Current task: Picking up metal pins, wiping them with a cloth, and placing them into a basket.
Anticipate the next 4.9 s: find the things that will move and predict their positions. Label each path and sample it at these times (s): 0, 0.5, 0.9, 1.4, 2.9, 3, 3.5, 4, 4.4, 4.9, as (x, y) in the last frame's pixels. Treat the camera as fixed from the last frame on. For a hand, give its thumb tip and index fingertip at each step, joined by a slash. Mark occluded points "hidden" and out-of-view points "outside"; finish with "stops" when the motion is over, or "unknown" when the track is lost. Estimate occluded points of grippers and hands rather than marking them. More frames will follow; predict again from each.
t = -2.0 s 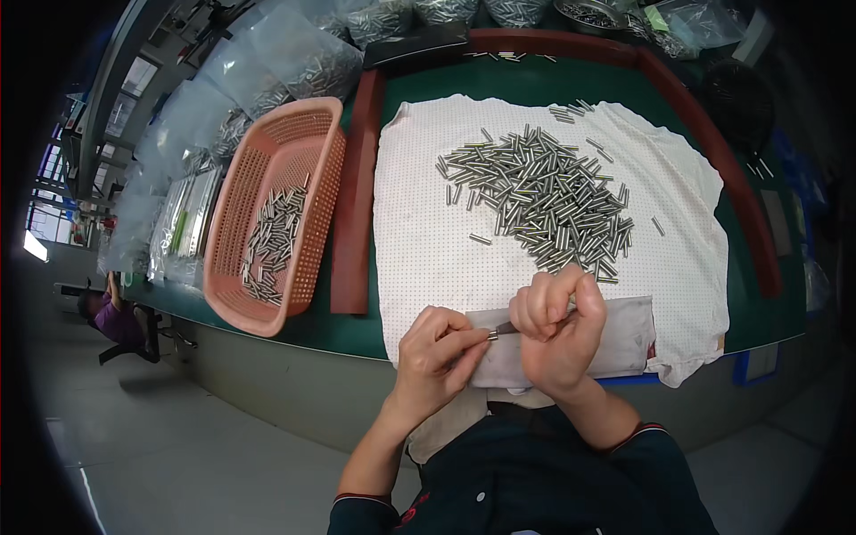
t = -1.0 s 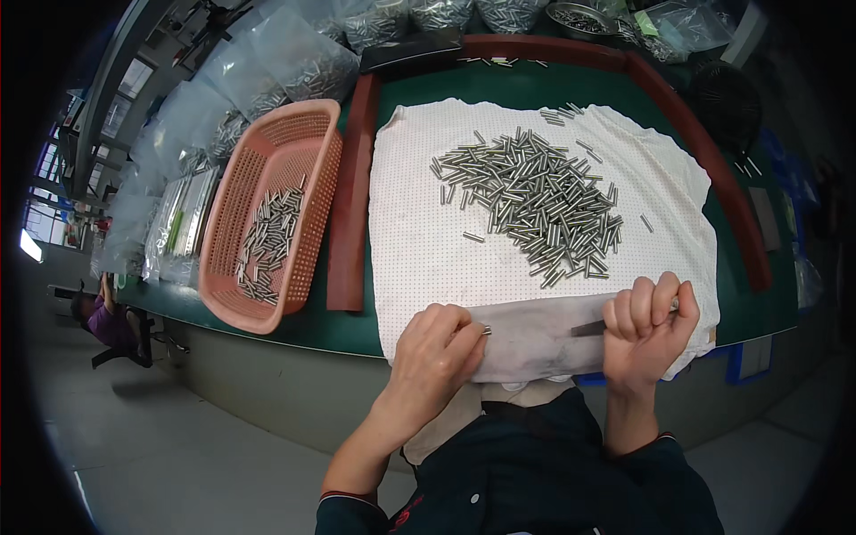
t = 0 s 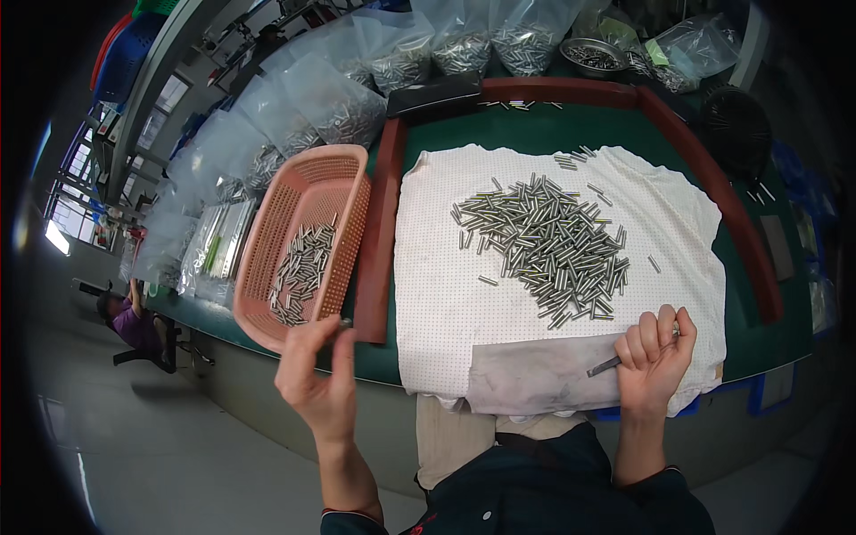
flat metal hand tool: (633, 353) (632, 356) (631, 358) (630, 355) (631, 356) (630, 357) (634, 356) (552, 363) (534, 355) (526, 356)
metal pins: (488, 281) (488, 281) (490, 279) (499, 261) (502, 262) (503, 258) (488, 346) (500, 366) stops
left hand: (340, 335)/(328, 321) (445, 293)/(450, 281) (480, 287)/(482, 277) (489, 269)/(489, 261) (488, 268)/(491, 260) (491, 265)/(494, 258) (480, 354)/(483, 343) (488, 378)/(495, 362) stops

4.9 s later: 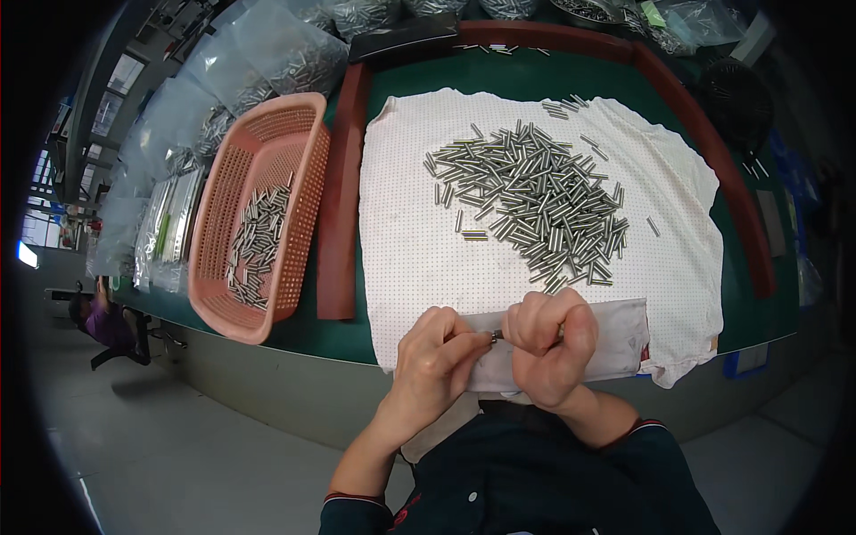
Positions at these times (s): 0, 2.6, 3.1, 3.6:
flat metal hand tool: (527, 333) (625, 324) (622, 323) hidden
metal pins: (491, 338) (455, 320) (392, 314) hidden
left hand: (476, 347)/(480, 339) (443, 318)/(454, 306) (390, 326)/(380, 307) (428, 264)/(428, 254)
right hand: (582, 308)/(542, 343) (673, 276)/(659, 315) (672, 275)/(658, 313) unknown

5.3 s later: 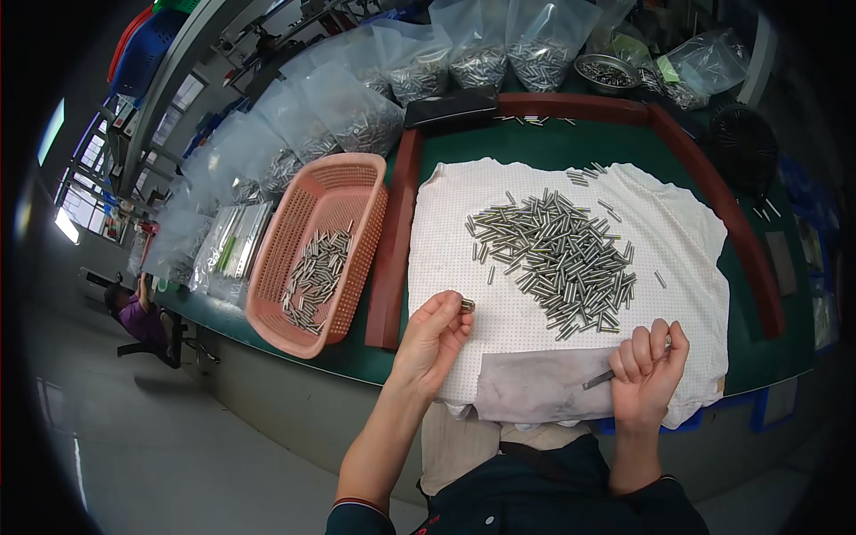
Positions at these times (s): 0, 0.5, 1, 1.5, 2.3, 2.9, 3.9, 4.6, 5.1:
flat metal hand tool: hidden hidden hidden (625, 368) (590, 366) (555, 364) (533, 371) (636, 364) (637, 364)
metal pins: (465, 306) (301, 282) hidden hidden hidden hidden hidden hidden hidden
metal pins: (491, 276) (491, 276) (491, 276) (510, 266) (500, 306) (513, 373) (511, 377) (485, 359) (465, 345)
left hand: (449, 298)/(456, 300) (292, 307)/(290, 294) (467, 287)/(464, 281) (503, 273)/(503, 269) (491, 315)/(489, 307) (498, 383)/(500, 372) (499, 386)/(504, 377) (494, 388)/(498, 386) (455, 343)/(462, 335)

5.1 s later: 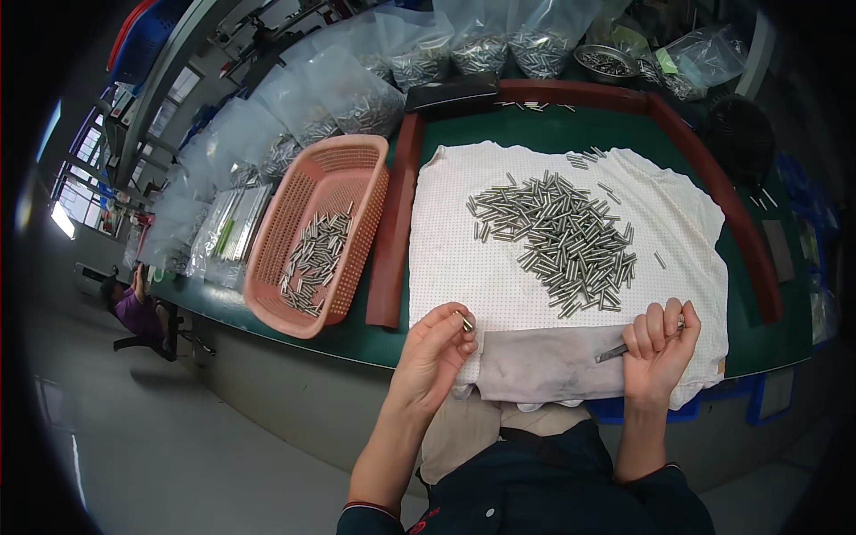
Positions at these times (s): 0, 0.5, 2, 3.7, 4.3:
metal pins: hidden hidden (526, 258) (466, 258) hidden
left hand: (456, 320)/(463, 312) (440, 309)/(451, 311) (517, 265)/(516, 262) (455, 260)/(462, 254) (325, 262)/(313, 247)

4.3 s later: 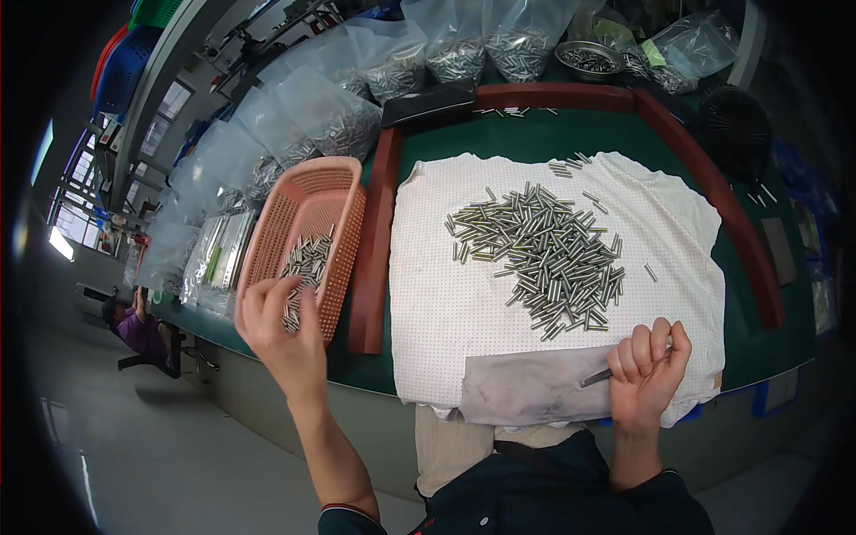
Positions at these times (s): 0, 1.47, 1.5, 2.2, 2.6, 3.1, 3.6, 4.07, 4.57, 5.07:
flat metal hand tool: hidden (542, 380) (537, 379) (517, 372) (504, 369) (594, 371) (639, 362) hidden hidden hidden
metal pins: hidden (486, 377) (486, 376) (487, 376) (488, 375) (490, 374) (455, 337) (445, 336) hidden hidden
left hand: (303, 295)/(290, 282) (475, 387)/(475, 378) (475, 386)/(476, 378) (477, 386)/(476, 376) (469, 391)/(476, 380) (472, 380)/(475, 376) (445, 337)/(453, 330) (423, 333)/(434, 334) (259, 315)/(249, 304) (435, 280)/(431, 275)

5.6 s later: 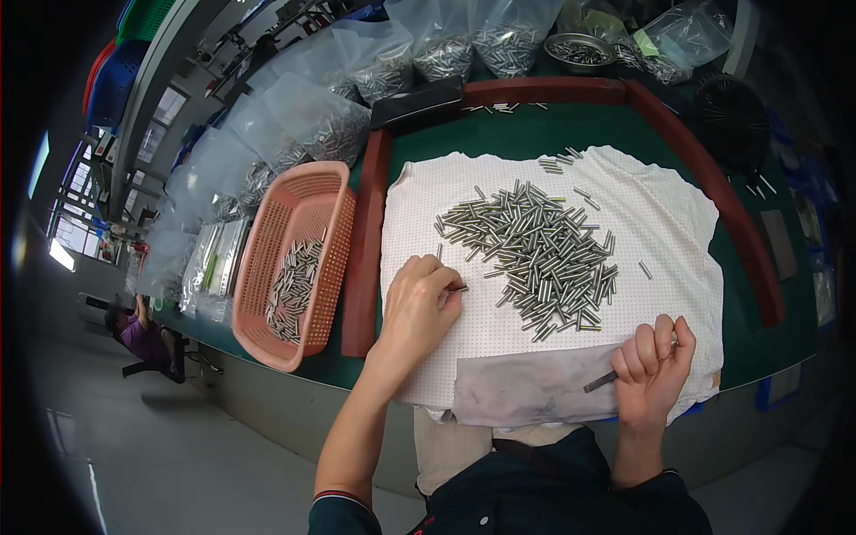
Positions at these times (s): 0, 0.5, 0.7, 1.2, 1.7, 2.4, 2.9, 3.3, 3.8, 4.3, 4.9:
flat metal hand tool: (630, 368) (630, 367) (630, 367) (551, 379) (518, 379) (502, 383) (534, 376) (610, 361) stops
metal pins: (460, 289) (460, 289) (459, 281) (483, 383) (484, 383) (488, 385) (482, 383) (464, 365) (438, 340) (430, 339) hidden
left hand: (448, 292)/(449, 283) (449, 294)/(451, 286) (446, 290)/(447, 283) (470, 394)/(473, 384) (474, 392)/(472, 382) (473, 393)/(473, 386) (472, 393)/(469, 391) (471, 389)/(467, 387) (425, 345)/(437, 327) (415, 344)/(423, 325) (377, 300)/(369, 289)

